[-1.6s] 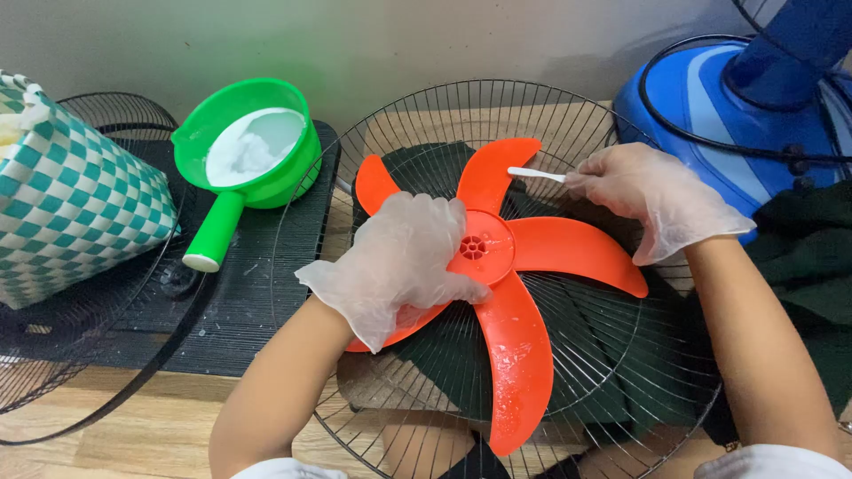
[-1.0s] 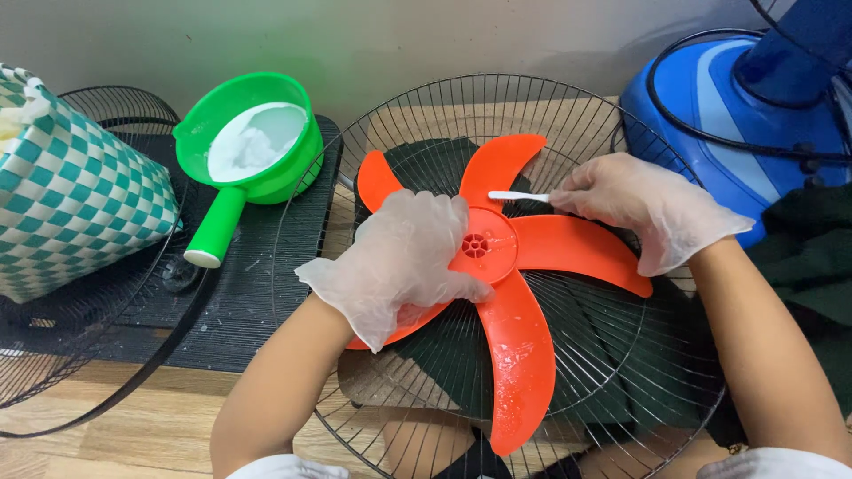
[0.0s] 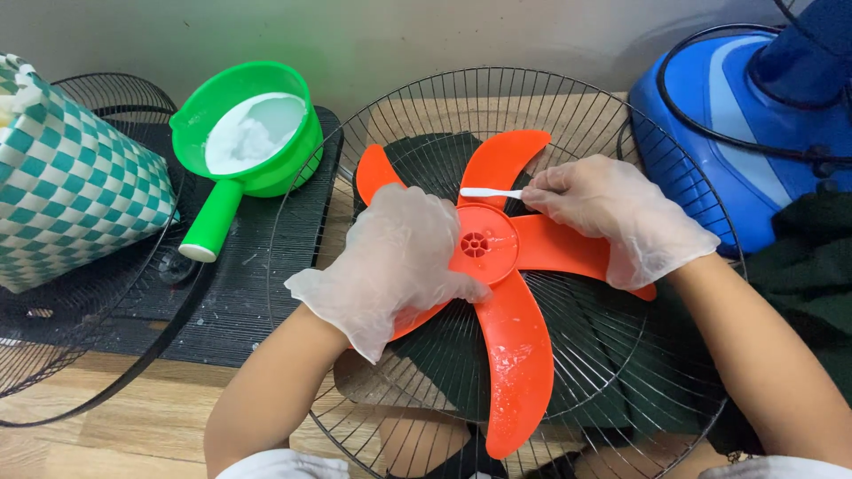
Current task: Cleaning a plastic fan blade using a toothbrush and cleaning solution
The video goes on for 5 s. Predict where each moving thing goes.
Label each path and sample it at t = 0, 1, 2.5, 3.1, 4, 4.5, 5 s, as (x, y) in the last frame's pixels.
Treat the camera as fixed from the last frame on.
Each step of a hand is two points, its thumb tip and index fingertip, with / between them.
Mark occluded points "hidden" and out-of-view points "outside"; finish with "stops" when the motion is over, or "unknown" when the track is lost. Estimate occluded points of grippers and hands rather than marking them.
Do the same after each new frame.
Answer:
white toothbrush: (506, 193) (540, 172) (548, 169) (524, 189) (515, 177) (506, 176) (511, 166)
left hand: (478, 293)/(436, 242) (484, 298)/(427, 244) (487, 296)/(431, 243) (488, 297)/(431, 248) (482, 297)/(439, 212) stops
right hand: (530, 202)/(526, 196) (561, 187)/(562, 191) (571, 183)/(566, 181) (554, 199)/(545, 186) (539, 188)/(538, 183) (528, 189)/(525, 188) (527, 181)/(529, 179)

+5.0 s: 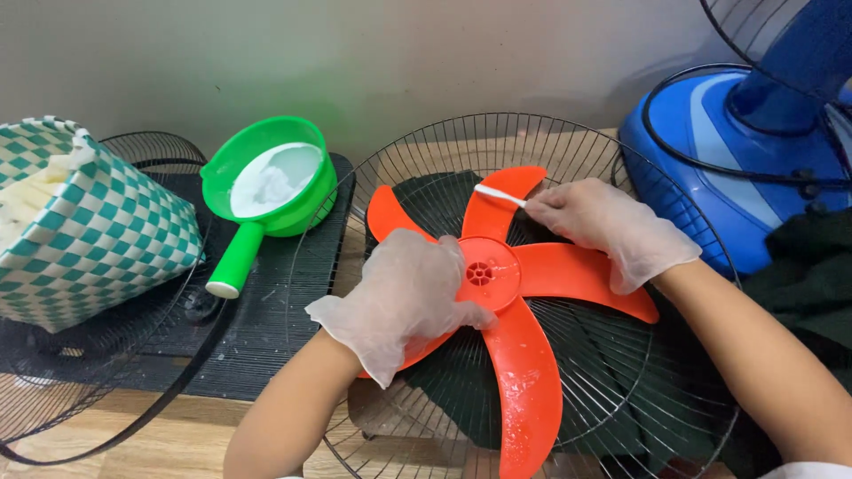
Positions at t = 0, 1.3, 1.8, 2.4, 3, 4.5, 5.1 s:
white toothbrush: (513, 200) (516, 252) (516, 255) (512, 262) (512, 257) (513, 267) (512, 265)
left hand: (489, 318)/(445, 243) (487, 328)/(436, 273) (491, 319)/(438, 268) stops
right hand: (528, 214)/(530, 212) (548, 247)/(552, 235) (550, 253)/(554, 239) (534, 258)/(576, 267) (538, 251)/(562, 266) (536, 263)/(565, 275) (531, 263)/(558, 263)

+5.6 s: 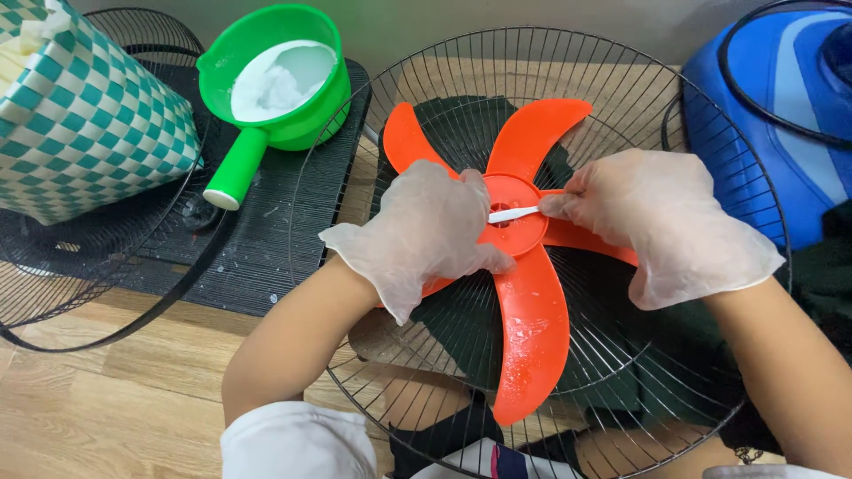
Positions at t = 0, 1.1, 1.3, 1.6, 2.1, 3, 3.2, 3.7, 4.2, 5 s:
white toothbrush: (527, 212) (526, 198) (520, 201) (513, 216) (514, 207) (524, 204) (535, 150) (391, 22) (379, 27) (359, 36)
left hand: (503, 268)/(449, 204) (484, 274)/(450, 208) (460, 262)/(447, 204) (456, 258)/(443, 200) (453, 257)/(449, 206) (453, 255)/(450, 202) (451, 245)/(451, 212) (510, 195)/(511, 195) (533, 182)/(530, 184) (482, 219)/(487, 206)
right hand: (559, 206)/(586, 228) (547, 197)/(576, 217) (538, 200)/(567, 222) (571, 241)/(560, 228) (541, 212)/(563, 223) (562, 207)/(562, 214) (566, 164)/(565, 165) (413, 15)/(447, 14) (303, 83)/(327, 68) (387, 42)/(423, 66)

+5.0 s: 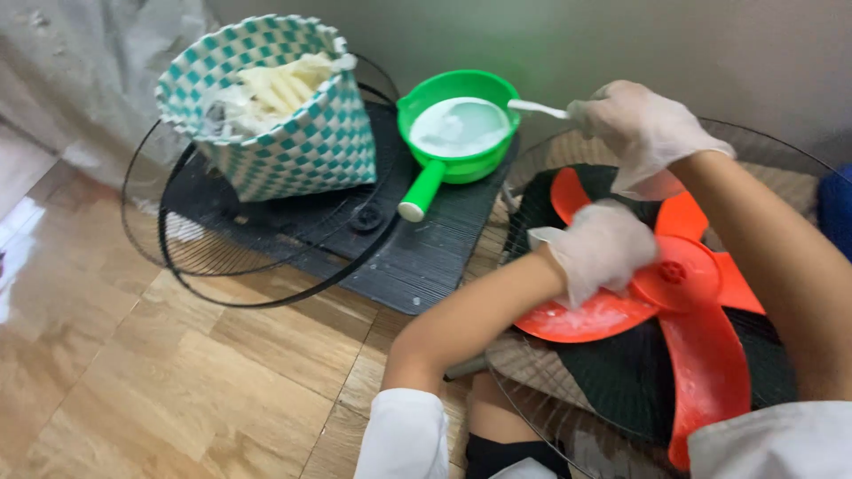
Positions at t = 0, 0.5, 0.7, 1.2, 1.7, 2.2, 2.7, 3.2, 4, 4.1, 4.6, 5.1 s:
white toothbrush: (555, 112) (713, 256) (704, 271) (670, 292) (665, 282) (674, 305) (693, 298) (689, 308) (710, 286) (719, 289) (730, 277) (675, 275)
left hand: (612, 273)/(618, 263) (604, 294)/(607, 264) (607, 297)/(605, 267) (609, 299)/(602, 267) (607, 300)/(601, 265) (611, 300)/(604, 265) (606, 298)/(605, 265) stops
right hand: (582, 121)/(597, 142) (758, 259)/(777, 298) (741, 274)/(761, 303) (709, 295)/(710, 299) (706, 289)/(709, 292) (714, 307)/(728, 313) (742, 307)/(754, 307) (738, 308)/(753, 314) (758, 292)/(768, 298) (770, 294)/(787, 308) (780, 285)/(796, 302) (707, 288)/(719, 291)

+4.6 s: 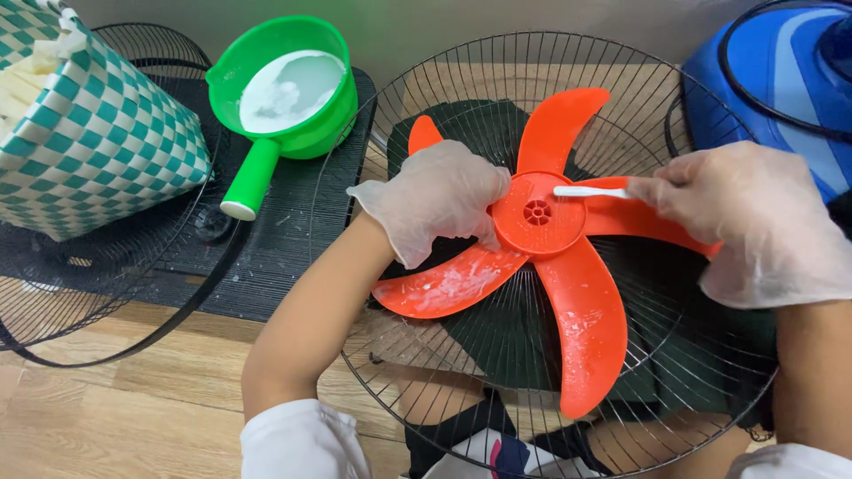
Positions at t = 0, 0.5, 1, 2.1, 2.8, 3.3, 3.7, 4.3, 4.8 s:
white toothbrush: (606, 192) (555, 202) (561, 203) (597, 224) (591, 224) (599, 208) (584, 214) (581, 187) (566, 218)
right hand: (651, 190)/(671, 203) (583, 210)/(601, 208) (596, 202)/(612, 199) (643, 221)/(665, 257) (629, 224)/(649, 252) (645, 208)/(666, 224) (641, 227)/(638, 230) (637, 199)/(631, 196) (621, 227)/(606, 226)

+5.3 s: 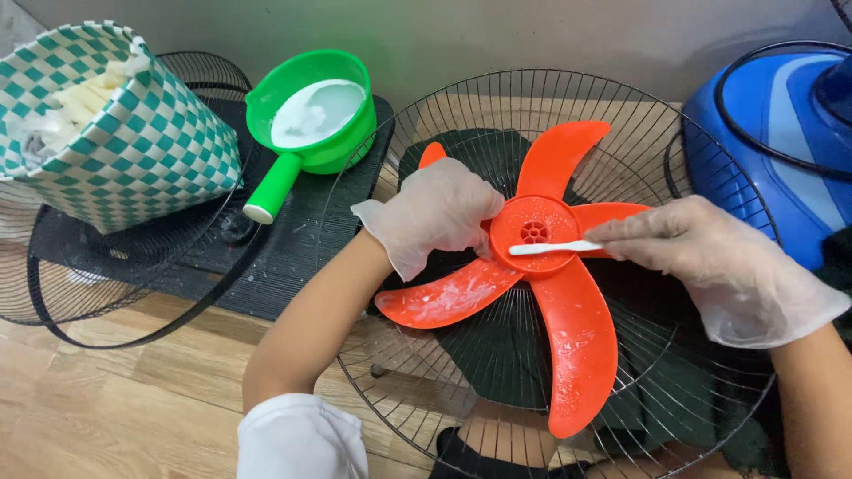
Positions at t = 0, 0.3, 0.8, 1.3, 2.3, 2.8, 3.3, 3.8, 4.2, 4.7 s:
white toothbrush: (567, 246) (571, 236) (574, 239) (570, 242) (560, 227) (557, 230) (565, 226) (562, 220) (579, 237) (600, 221)
right hand: (624, 253)/(599, 246) (619, 251)/(598, 239) (623, 250)/(601, 243) (630, 262)/(607, 246) (647, 280)/(594, 233) (609, 271)/(593, 244) (624, 268)/(607, 234) (609, 259)/(604, 223) (635, 267)/(629, 253) (654, 245)/(652, 222)

